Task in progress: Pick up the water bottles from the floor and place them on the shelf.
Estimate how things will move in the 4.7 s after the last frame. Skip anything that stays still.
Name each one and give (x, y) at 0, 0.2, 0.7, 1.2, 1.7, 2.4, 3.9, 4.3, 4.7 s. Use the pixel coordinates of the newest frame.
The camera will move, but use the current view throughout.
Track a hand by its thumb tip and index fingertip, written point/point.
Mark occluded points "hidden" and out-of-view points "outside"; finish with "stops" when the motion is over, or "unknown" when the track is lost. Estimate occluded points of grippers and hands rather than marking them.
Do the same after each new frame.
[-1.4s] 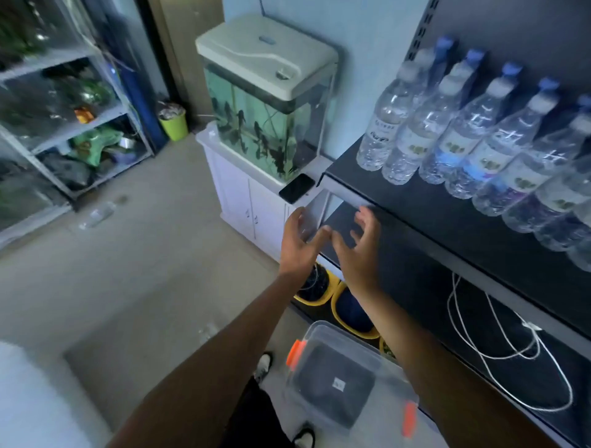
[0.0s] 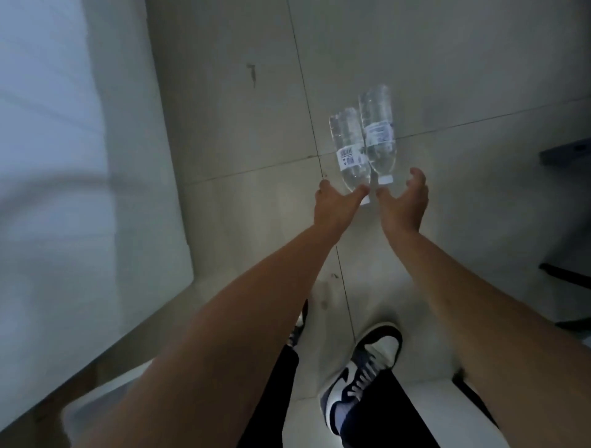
clear water bottle with white cap: (350, 152) (350, 151) (357, 122) hidden hidden hidden hidden hidden hidden
clear water bottle with white cap: (378, 132) (378, 131) (398, 127) hidden hidden hidden hidden hidden hidden
left hand: (367, 185)/(329, 185) (373, 177)/(345, 182) (374, 115)/(366, 135) unknown
right hand: (377, 184)/(410, 171) (374, 178)/(398, 169) (411, 121)/(423, 128) unknown

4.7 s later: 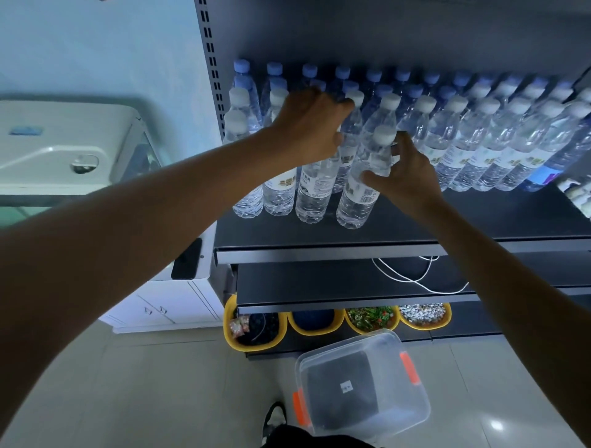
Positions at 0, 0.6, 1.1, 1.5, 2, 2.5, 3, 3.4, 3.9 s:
clear water bottle with white cap: (318, 178) (318, 177) (314, 174) (314, 166) stops
clear water bottle with white cap: (366, 180) (367, 175) (348, 168) (350, 166) (351, 163) stops
clear water bottle with white cap: (246, 185) (246, 185) (246, 185) (246, 185) (243, 161) (243, 159) (247, 160) stops
left hand: (335, 127)/(335, 109) (327, 140)/(334, 123) (316, 125)/(313, 107) (288, 109)/(285, 98) (259, 204)/(230, 190) (262, 203)/(236, 180) (261, 207)/(234, 175) (262, 201)/(232, 176) (254, 200)/(231, 180)
right hand: (361, 174)/(382, 148) (359, 171)/(378, 151) (354, 167)/(368, 140) (341, 197)/(361, 161) (316, 206)/(350, 177) (323, 212)/(349, 182) (316, 206)/(350, 178) (317, 208)/(350, 181) (326, 207)/(348, 186)

